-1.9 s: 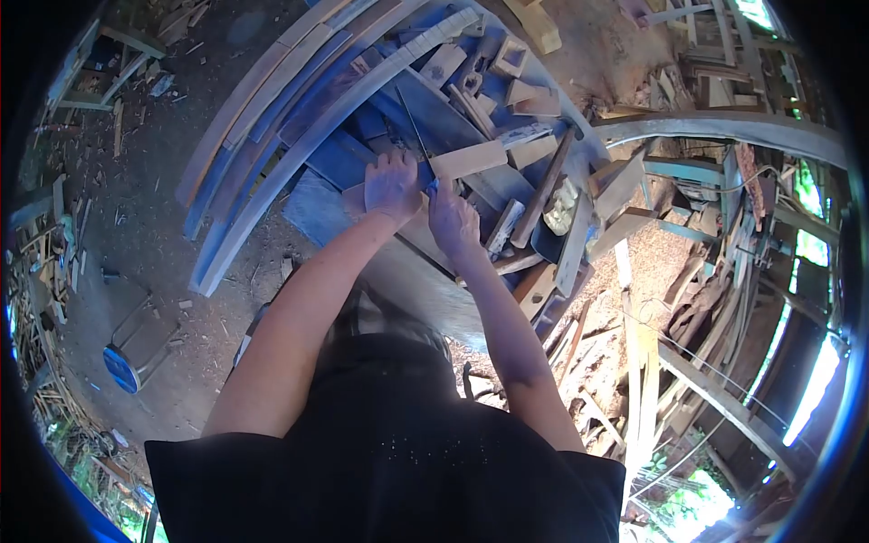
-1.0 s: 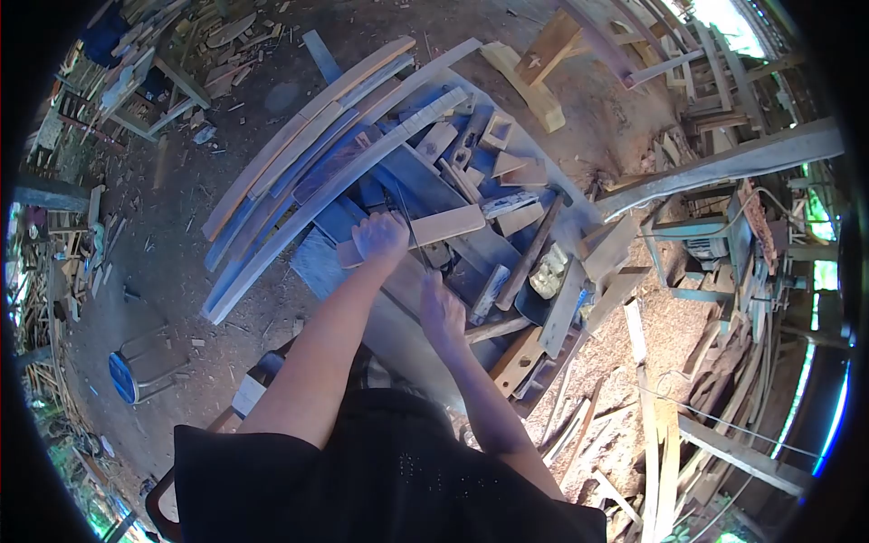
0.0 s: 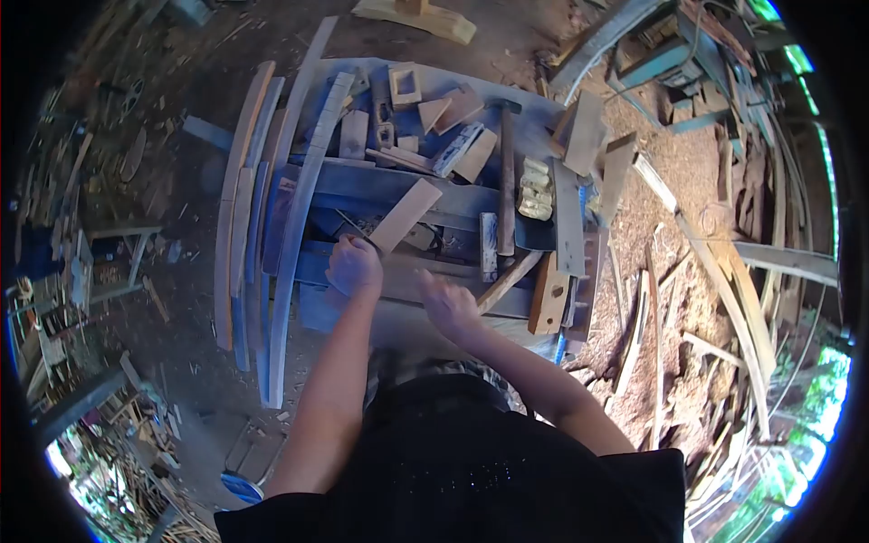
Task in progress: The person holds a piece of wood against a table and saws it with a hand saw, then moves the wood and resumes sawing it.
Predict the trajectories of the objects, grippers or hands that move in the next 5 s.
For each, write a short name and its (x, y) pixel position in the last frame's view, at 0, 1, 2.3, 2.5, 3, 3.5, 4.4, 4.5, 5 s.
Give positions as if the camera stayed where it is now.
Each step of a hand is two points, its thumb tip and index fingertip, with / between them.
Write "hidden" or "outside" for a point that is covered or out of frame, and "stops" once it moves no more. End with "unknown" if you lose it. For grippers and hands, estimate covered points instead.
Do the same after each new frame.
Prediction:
rectangular light wooden block: (386, 238) (383, 238) (380, 246) (379, 245) (379, 247) (378, 245) (365, 242) stops
thin-bladed hand saw: (382, 252) (366, 235) (395, 255) (460, 301) (514, 302) (497, 300) (442, 282) (418, 272) (379, 248)
left hand: (353, 240)/(351, 240) (352, 242)/(348, 243) (352, 239)/(354, 246) (352, 238)/(355, 245) (392, 260)/(366, 238) (371, 240)/(358, 227) (356, 247)/(332, 236) (343, 237)/(335, 237) (334, 230)/(336, 237)
right hand: (427, 290)/(423, 275) (411, 280)/(411, 268) (424, 289)/(433, 284) (489, 340)/(497, 336) (520, 344)/(525, 343) (508, 341)/(516, 340) (461, 322)/(467, 316) (443, 310)/(449, 304) (406, 277)/(416, 273)

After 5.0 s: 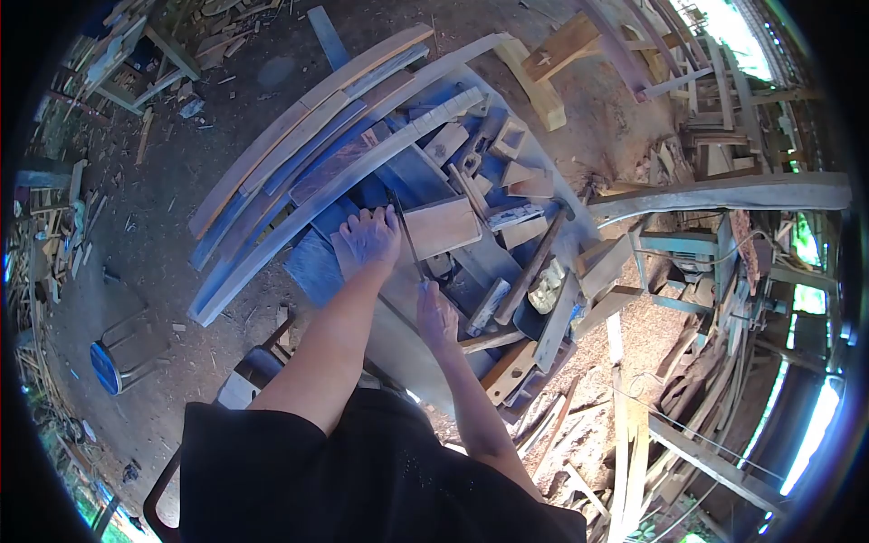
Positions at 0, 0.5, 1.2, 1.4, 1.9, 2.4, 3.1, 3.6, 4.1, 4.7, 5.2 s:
thin-bladed hand saw: (413, 251) (410, 239) (410, 249) (401, 223) (412, 255) (414, 260) (407, 234) (414, 251) (410, 241) (412, 253) (408, 245)
left hand: (389, 209)/(381, 215) (389, 208)/(380, 215) (389, 209)/(380, 217) (388, 209)/(380, 217) (389, 209)/(380, 217) (387, 213)/(379, 221) (389, 217)/(382, 225) (389, 215)/(382, 224) (390, 215)/(381, 222) (390, 228)/(383, 236) (389, 230)/(382, 237)
right hand: (420, 290)/(429, 293) (418, 281)/(425, 284) (419, 286)/(424, 281) (413, 265)/(418, 265) (418, 289)/(426, 291) (429, 292)/(433, 289) (416, 272)/(422, 268) (422, 287)/(429, 288) (418, 277)/(426, 280) stops

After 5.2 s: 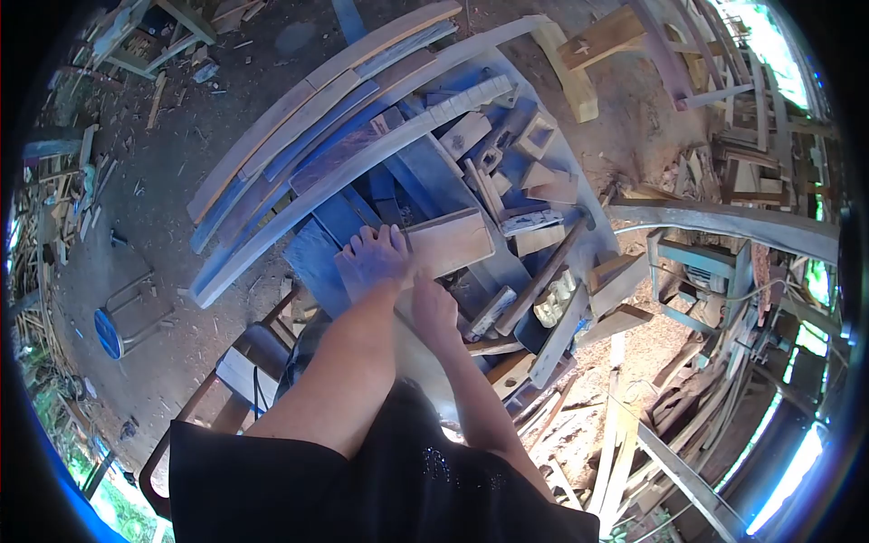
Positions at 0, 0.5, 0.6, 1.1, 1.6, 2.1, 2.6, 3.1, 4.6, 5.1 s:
thin-bladed hand saw: (411, 247) (413, 256) (418, 273) (415, 264) (409, 243) (412, 250) (415, 268) (411, 256) (414, 267) (405, 239)
right hand: (419, 284)/(426, 284) (419, 292)/(428, 291) (425, 310)/(434, 308) (422, 299)/(431, 298) (419, 284)/(425, 279) (419, 288)/(426, 283) (426, 306)/(432, 299) (423, 298)/(429, 293) (424, 310)/(428, 297) (417, 286)/(422, 277)

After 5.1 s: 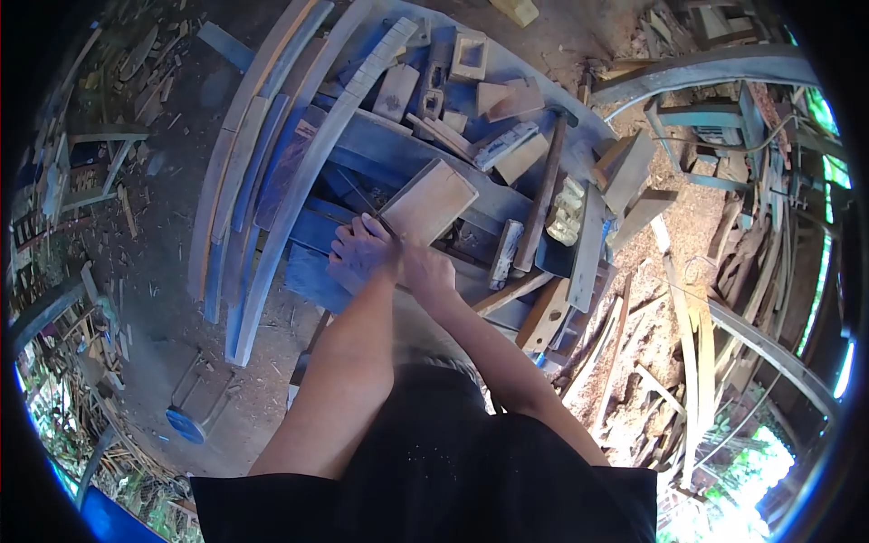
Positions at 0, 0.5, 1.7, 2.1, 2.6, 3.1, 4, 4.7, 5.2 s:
thin-bladed hand saw: (382, 221) (391, 233) (392, 231) (390, 229) (404, 243) (380, 216) (383, 224) (382, 222) (390, 231)
right hand: (414, 261)/(416, 250) (420, 268)/(423, 258) (421, 265)/(426, 259) (421, 266)/(423, 256) (430, 280)/(432, 269) (415, 266)/(415, 247) (411, 256)/(415, 248) (407, 254)/(415, 247) (410, 260)/(420, 254)

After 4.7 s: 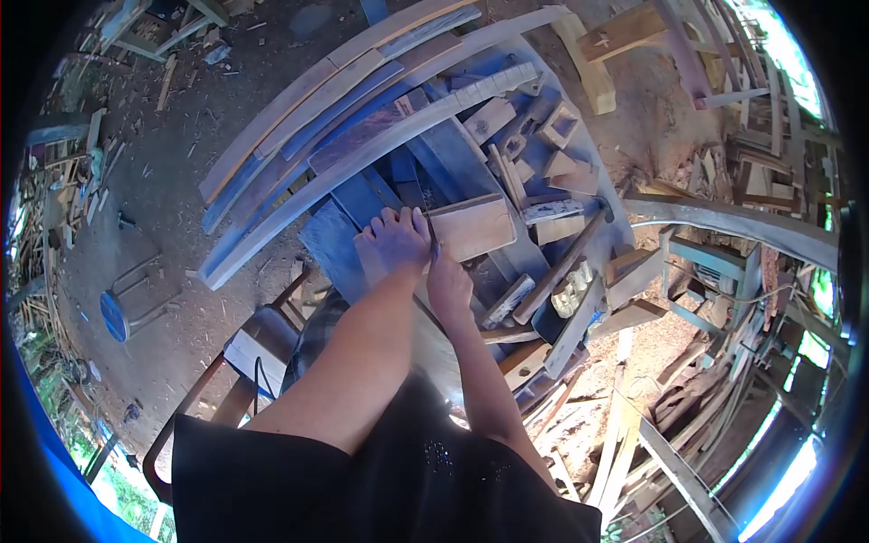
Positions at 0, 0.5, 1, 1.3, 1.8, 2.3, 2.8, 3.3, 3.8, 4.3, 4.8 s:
thin-bladed hand saw: (428, 224) (433, 235) (439, 253) (433, 236) (430, 225) (440, 253) (440, 255) (433, 236) (430, 225) (436, 249) (437, 254)
right hand: (436, 263)/(445, 260) (438, 269)/(447, 268) (443, 288)/(451, 287) (437, 272)/(446, 270) (440, 257)/(445, 254) (444, 294)/(451, 297) (446, 287)/(450, 283) (442, 269)/(446, 270) (438, 265)/(444, 265) (447, 286)/(451, 285) (447, 288)/(451, 288)

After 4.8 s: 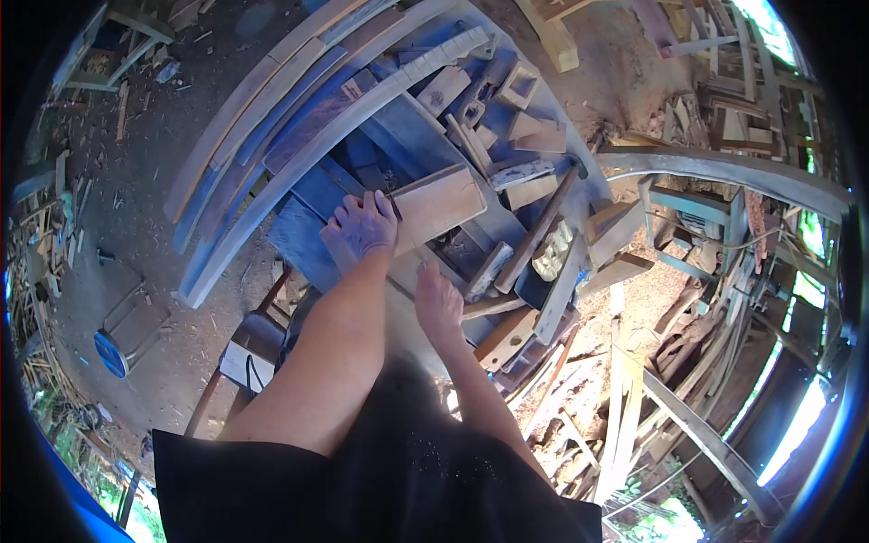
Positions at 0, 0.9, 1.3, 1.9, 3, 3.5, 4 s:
thin-bladed hand saw: (406, 235) (396, 212) (393, 206) (406, 235) (401, 220) (404, 230) (395, 211)
right hand: (421, 268)/(425, 267) (411, 248)/(416, 249) (408, 242)/(414, 244) (423, 275)/(429, 271) (415, 256)/(420, 252) (417, 266)/(421, 264) (410, 250)/(416, 249)

